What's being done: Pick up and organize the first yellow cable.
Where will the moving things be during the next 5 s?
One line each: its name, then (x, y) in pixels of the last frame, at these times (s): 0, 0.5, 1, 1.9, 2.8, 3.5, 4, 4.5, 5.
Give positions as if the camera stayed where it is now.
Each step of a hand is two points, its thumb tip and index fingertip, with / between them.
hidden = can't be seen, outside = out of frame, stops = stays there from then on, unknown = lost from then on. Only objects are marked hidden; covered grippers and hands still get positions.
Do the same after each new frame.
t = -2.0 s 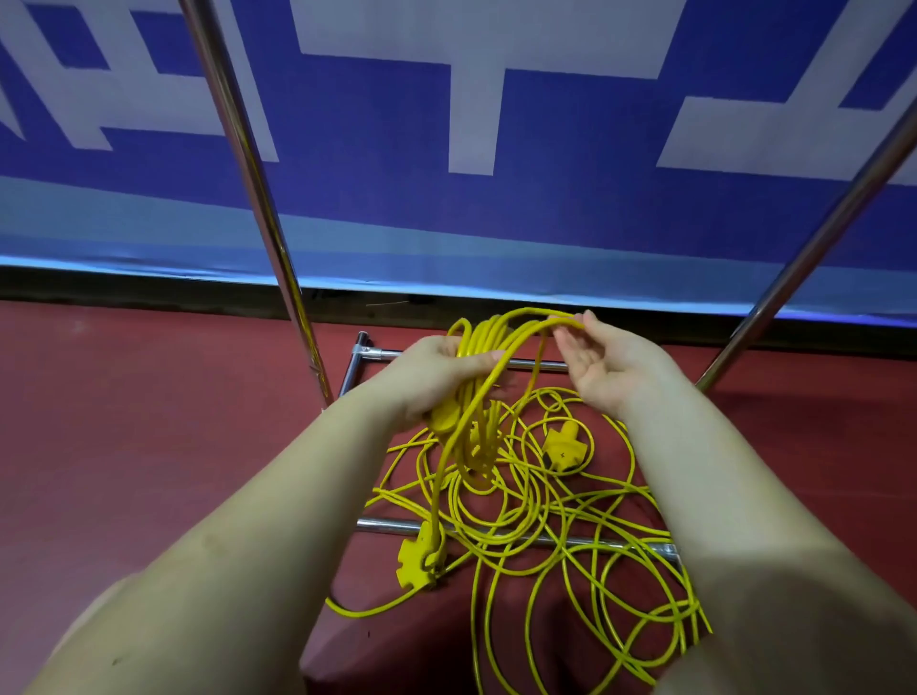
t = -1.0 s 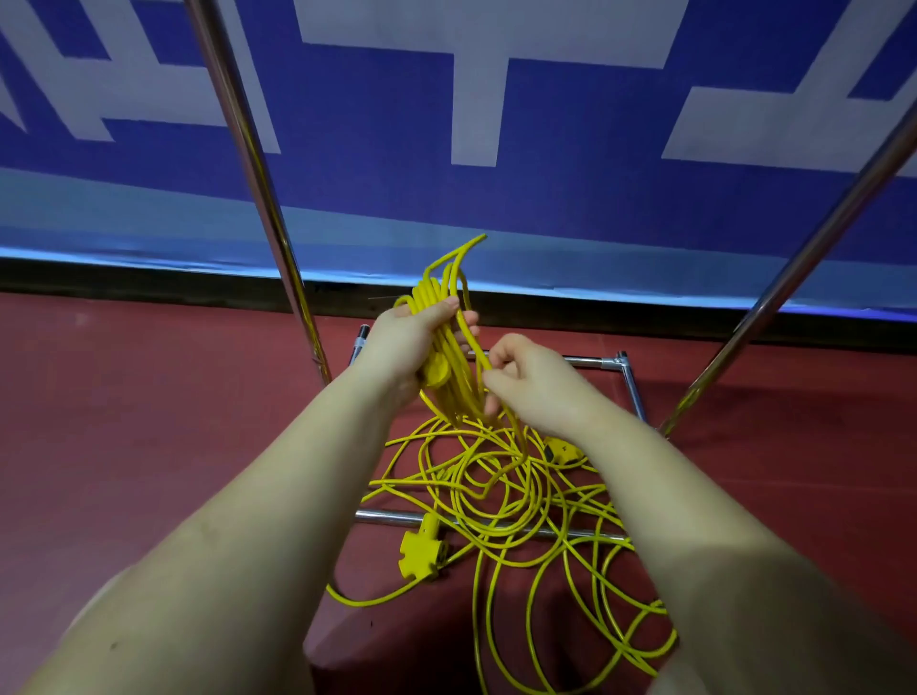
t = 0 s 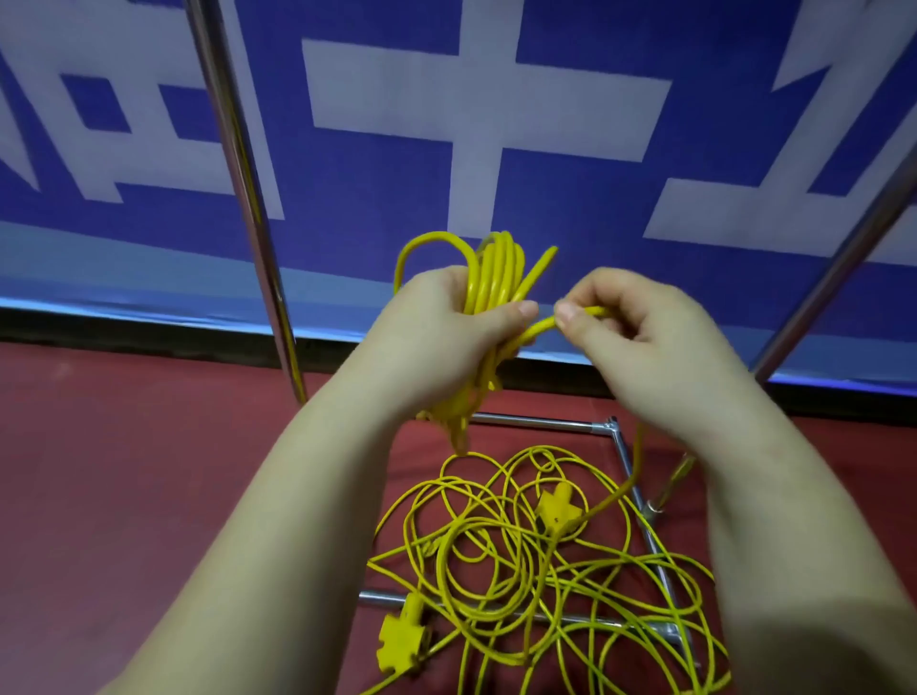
yellow extension cable: (484, 308) (450, 339) (414, 369) (470, 397) (464, 422) (454, 406) (463, 401) (493, 431) (451, 398)
left hand: (530, 300)/(520, 316) (466, 271)/(467, 283) (447, 316)/(444, 328) (502, 346)/(497, 349) (501, 386)/(492, 391) (474, 357)/(478, 360) (504, 371)/(490, 373) (524, 403)/(516, 393) (462, 351)/(458, 358)
right hand: (550, 307)/(568, 336) (537, 377)/(540, 398) (641, 283)/(630, 307) (540, 343)/(544, 370) (597, 314)/(603, 328) (525, 440)/(529, 454) (564, 350)/(562, 352) (598, 315)/(587, 331) (489, 400)/(490, 410)

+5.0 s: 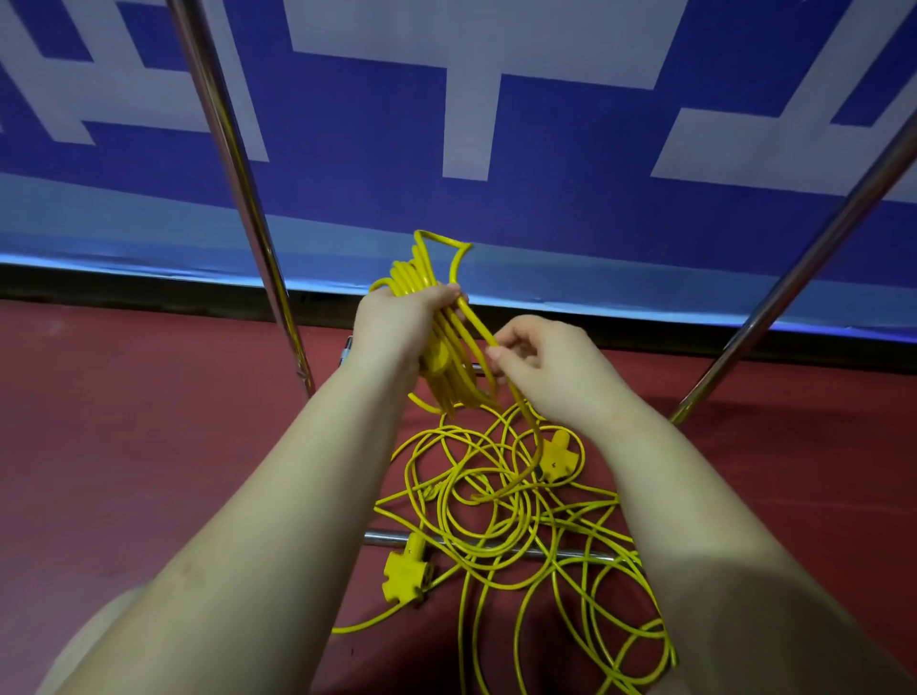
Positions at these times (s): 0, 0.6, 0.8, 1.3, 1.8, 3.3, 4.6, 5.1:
yellow extension cable: (447, 341) (397, 359) (413, 356) (470, 389) (453, 350) (481, 397) (466, 377) (461, 356)
left hand: (457, 293)/(454, 300) (425, 306)/(421, 315) (450, 316)/(443, 321) (505, 362)/(503, 359) (469, 305)/(475, 305) (516, 365)/(517, 364) (508, 347)/(490, 341) (482, 318)/(480, 321)
right hand: (486, 342)/(487, 353) (556, 300)/(554, 301) (519, 340)/(521, 344) (556, 278)/(566, 299) (572, 297)/(576, 309) (557, 297)/(569, 312) (581, 302)/(577, 307) (562, 269)/(523, 292)

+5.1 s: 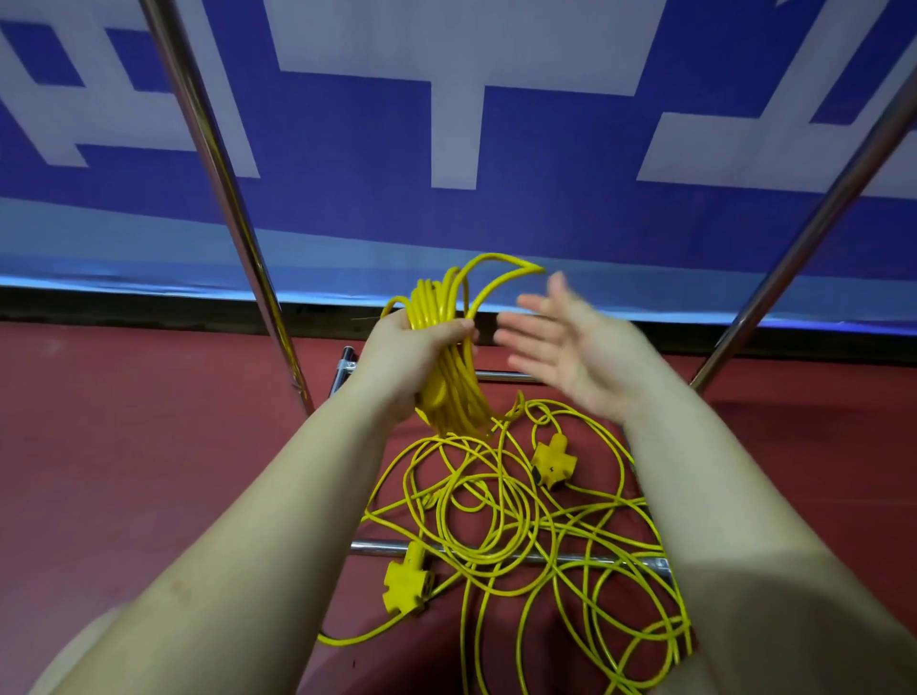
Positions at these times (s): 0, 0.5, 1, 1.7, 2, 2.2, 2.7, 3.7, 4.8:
yellow extension cable: (449, 364) (414, 350) (378, 371) (409, 377) (446, 400) (461, 409) (452, 389) (463, 413) (453, 391)
left hand: (468, 326)/(467, 329) (427, 304)/(427, 310) (392, 309)/(386, 331) (436, 333)/(434, 338) (475, 361)/(477, 366) (493, 363)/(494, 375) (480, 357)/(474, 358) (500, 372)/(492, 382) (489, 354)/(479, 354)
right hand: (544, 276)/(507, 300) (476, 377)/(500, 381) (530, 328)/(537, 334) (512, 364)/(528, 372) (522, 313)/(537, 341) (525, 317)/(540, 332) (516, 341)/(529, 366) (533, 326)/(541, 334) (549, 315)/(537, 323)

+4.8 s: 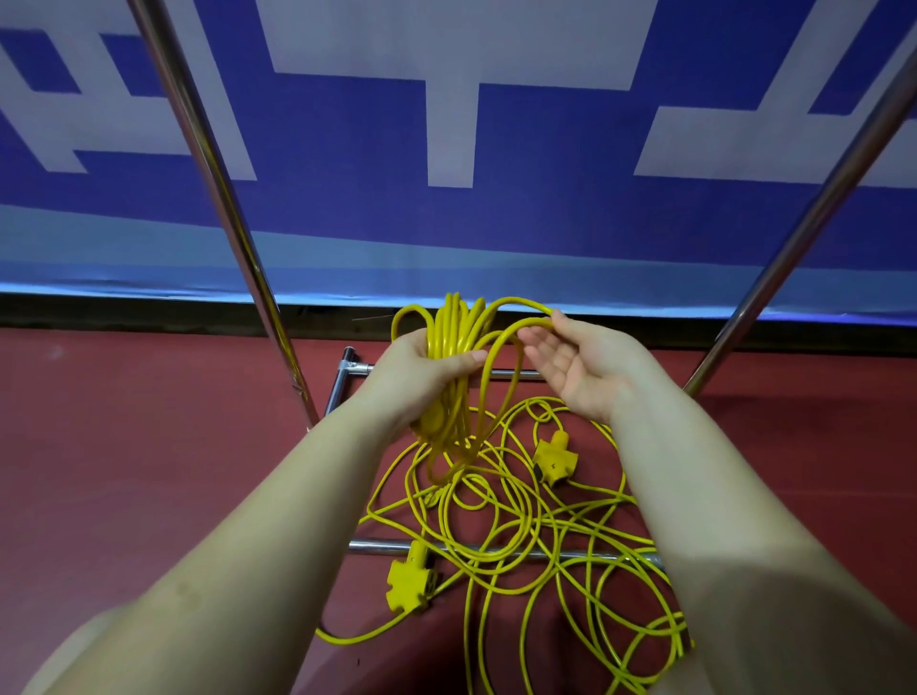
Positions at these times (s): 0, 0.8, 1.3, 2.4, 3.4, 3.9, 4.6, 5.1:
yellow extension cable: (450, 390) (428, 365) (396, 372) (470, 393) (472, 402) (467, 397) (408, 350) (461, 395)
left hand: (485, 352)/(475, 352) (435, 313)/(442, 317) (417, 321)/(413, 332) (490, 364)/(495, 351) (479, 357)/(499, 357) (501, 370)/(505, 356) (429, 316)/(430, 316) (485, 358)/(487, 351)
right hand: (545, 312)/(532, 320) (467, 391)/(476, 386) (552, 308)/(550, 317) (514, 317)/(543, 341) (529, 328)/(531, 331) (486, 347)/(504, 338) (548, 294)/(533, 301) (561, 295)/(556, 314)

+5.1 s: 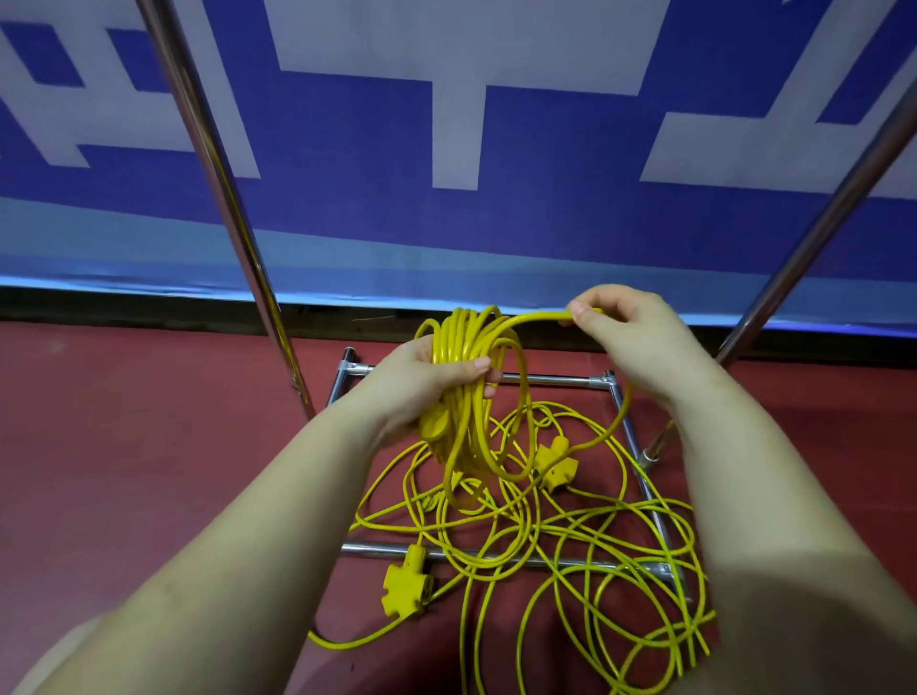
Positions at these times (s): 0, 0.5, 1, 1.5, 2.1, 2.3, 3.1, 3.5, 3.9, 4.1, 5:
yellow extension cable: (463, 400) (475, 410) (465, 387) (438, 379) (485, 400) (460, 377) (388, 360) (403, 362) (454, 386) (458, 381) (455, 389)
left hand: (489, 363)/(490, 356) (501, 372)/(503, 370) (491, 353)/(488, 354) (471, 355)/(459, 339) (513, 378)/(506, 357) (482, 349)/(476, 337) (407, 319)/(402, 321) (437, 334)/(425, 321) (484, 368)/(475, 343) (488, 365)/(484, 339) (465, 353)/(468, 355)
right hand: (567, 301)/(561, 320) (546, 334)/(541, 346) (512, 364)/(540, 368) (547, 315)/(543, 322) (576, 287)/(567, 304) (478, 352)/(496, 368) (529, 308)/(545, 320) (528, 365)/(555, 381) (494, 324)/(509, 365) (492, 321)/(500, 353) (577, 290)/(575, 313)

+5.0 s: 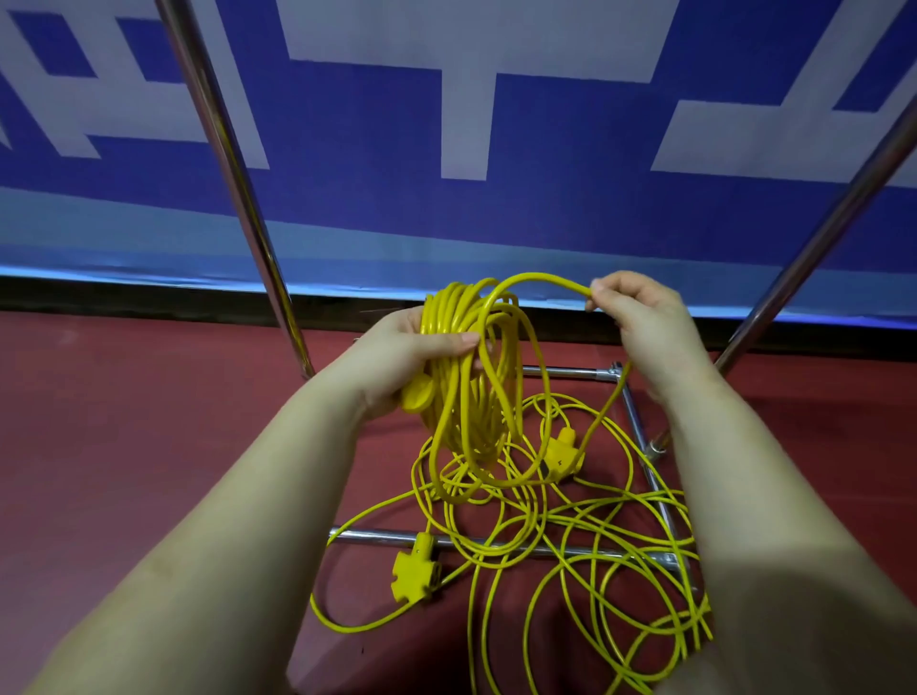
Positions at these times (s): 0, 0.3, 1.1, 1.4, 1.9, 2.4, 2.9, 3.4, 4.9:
yellow extension cable: (467, 378) (472, 379) (475, 374) (463, 356) (421, 334) (483, 384) (452, 380) (431, 359) (410, 369)
left hand: (477, 342)/(481, 344) (487, 344)/(492, 342) (508, 345)/(509, 335) (494, 327)/(486, 319) (460, 307)/(438, 291) (520, 365)/(500, 339) (476, 329)/(456, 344) (473, 347)/(446, 331) (444, 326)/(422, 338)
right hand: (589, 280)/(587, 303) (554, 302)/(568, 330) (507, 320)/(516, 327) (508, 359)/(527, 358) (524, 338)/(522, 343) (570, 292)/(568, 298) (476, 383)/(482, 385) (522, 381)/(527, 395) (578, 304)/(576, 304)

